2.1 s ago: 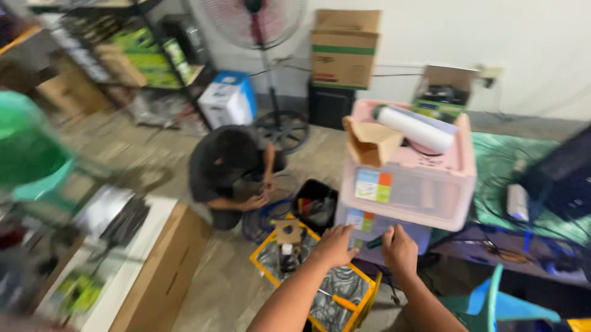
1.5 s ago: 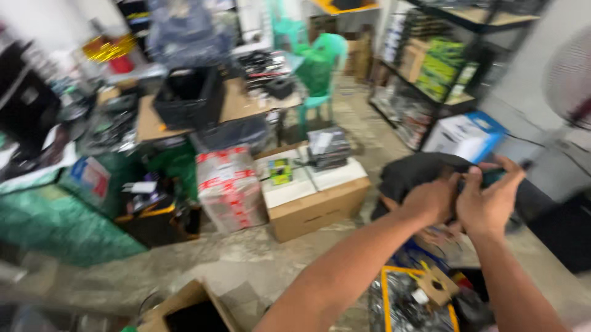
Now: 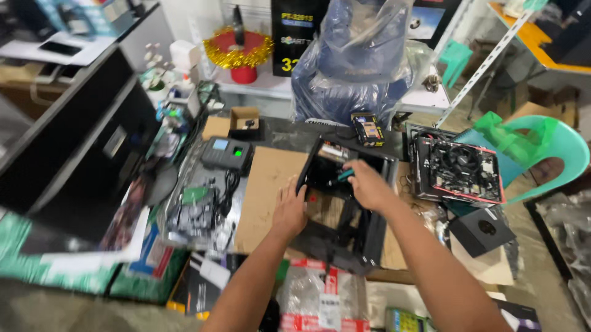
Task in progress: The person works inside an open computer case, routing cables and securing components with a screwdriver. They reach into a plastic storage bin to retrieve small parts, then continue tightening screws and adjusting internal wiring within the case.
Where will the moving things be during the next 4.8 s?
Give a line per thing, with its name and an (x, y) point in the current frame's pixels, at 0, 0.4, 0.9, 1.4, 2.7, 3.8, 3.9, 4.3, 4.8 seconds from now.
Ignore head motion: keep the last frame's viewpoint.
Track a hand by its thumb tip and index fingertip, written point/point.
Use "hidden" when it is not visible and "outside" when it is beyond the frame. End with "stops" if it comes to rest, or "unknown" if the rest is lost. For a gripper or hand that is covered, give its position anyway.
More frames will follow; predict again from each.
teal-handled hand tool: (344, 175) (327, 177) (323, 182) stops
open black computer case: (344, 203) (337, 185) (337, 187) (340, 188) stops
left hand: (306, 206)/(303, 184) (303, 216)/(300, 185) (305, 219)/(302, 190) stops
right hand: (349, 177)/(345, 165) (331, 180)/(327, 171) (332, 187)/(324, 177) (333, 188)/(324, 177) (326, 188)/(325, 178) (318, 184)/(329, 174) (321, 186)/(325, 173) (322, 186)/(325, 173) (318, 185)/(329, 178)

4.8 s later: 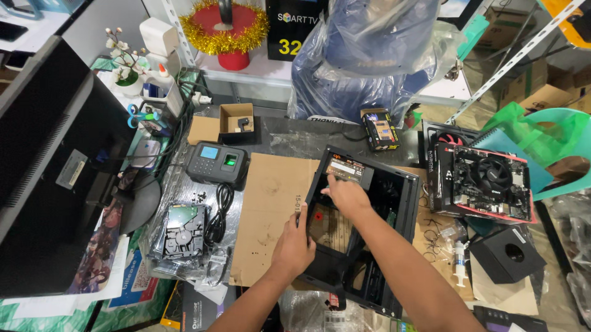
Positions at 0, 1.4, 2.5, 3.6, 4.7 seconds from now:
teal-handled hand tool: (328, 187) (329, 186) (373, 206) stops
right hand: (322, 191)/(334, 183) (336, 194)/(327, 179) (383, 206)/(378, 196) (383, 212)/(374, 200) (369, 205)/(378, 197)

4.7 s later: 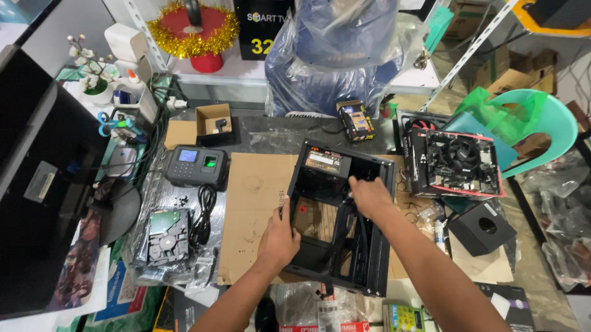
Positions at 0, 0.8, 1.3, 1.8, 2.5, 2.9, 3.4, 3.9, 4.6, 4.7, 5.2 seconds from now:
teal-handled hand tool: (350, 195) (351, 198) (348, 195) (348, 196) (350, 195) (352, 195) (355, 200) (331, 233) (347, 246) (348, 247) (350, 259)
black power supply cable bundle: (361, 232) (361, 232) (361, 232) (361, 232) (366, 240) (365, 240) (366, 244) (365, 210) stops
left hand: (294, 232)/(283, 195) (295, 234)/(283, 198) (295, 233)/(283, 196) (295, 235)/(284, 198) (363, 267)/(350, 269) (386, 301)/(367, 283) (395, 308)/(368, 277) (392, 309)/(373, 276) (395, 308)/(369, 278) (395, 308)/(368, 284) (392, 302)/(385, 277)
right hand: (348, 193)/(356, 184) (346, 191)/(361, 189) (343, 193)/(355, 184) (350, 193)/(356, 185) (350, 199)/(354, 188) (351, 197)/(357, 189) (356, 206)/(359, 199) (333, 239)/(333, 231) (348, 251)/(352, 243) (349, 254)/(352, 245) (343, 256)/(352, 245)

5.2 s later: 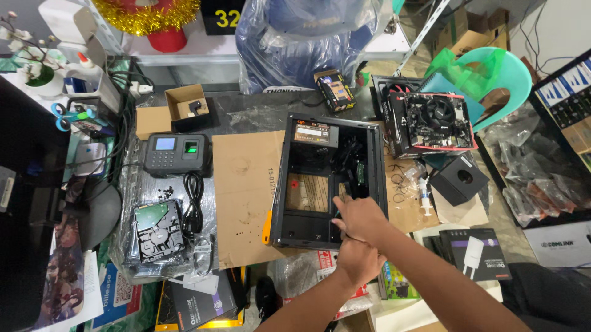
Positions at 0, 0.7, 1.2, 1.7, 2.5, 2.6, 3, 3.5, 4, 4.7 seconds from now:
teal-handled hand tool: (341, 222) (340, 223) (345, 225) (345, 220) (342, 218) (342, 219) (334, 216) (298, 194) (274, 196) (271, 203)
black power supply cable bundle: (355, 175) (357, 179) (356, 177) (355, 177) (355, 176) (355, 176) (352, 177) (347, 186) stops
left hand: (384, 253)/(376, 232) (386, 255)/(378, 239) (388, 257)/(367, 243) (391, 258)/(370, 232) (389, 258)/(364, 234) (387, 258)/(363, 236) (386, 255)/(360, 231) (289, 212)/(278, 205) (254, 205)/(253, 206) (254, 204)/(252, 207)
right hand: (334, 220)/(341, 209) (339, 226)/(340, 210) (337, 218)/(352, 213) (344, 224)/(343, 208) (343, 221)/(348, 210) (341, 222)/(347, 210) (338, 221)/(341, 209) (300, 201)/(298, 187) (276, 203)/(274, 191) (275, 210)/(269, 197)

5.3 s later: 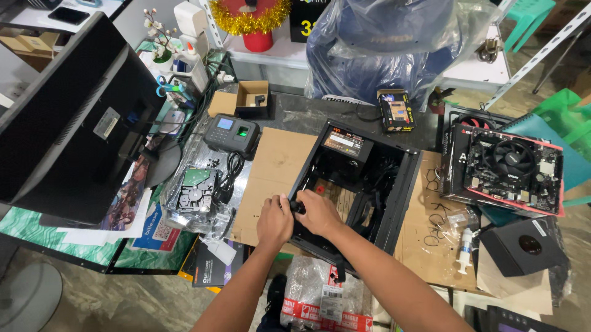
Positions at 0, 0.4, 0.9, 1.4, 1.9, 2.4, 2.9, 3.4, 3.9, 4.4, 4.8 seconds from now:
right hand: (296, 214)/(299, 201) (295, 208)/(300, 197) (294, 209)/(299, 196) (300, 208)/(303, 195) (301, 209)/(304, 192) (301, 208)/(303, 193) (301, 209)/(306, 195) (298, 206)/(302, 189) (295, 213)/(298, 203) (293, 211)/(296, 195) (291, 213)/(292, 196)

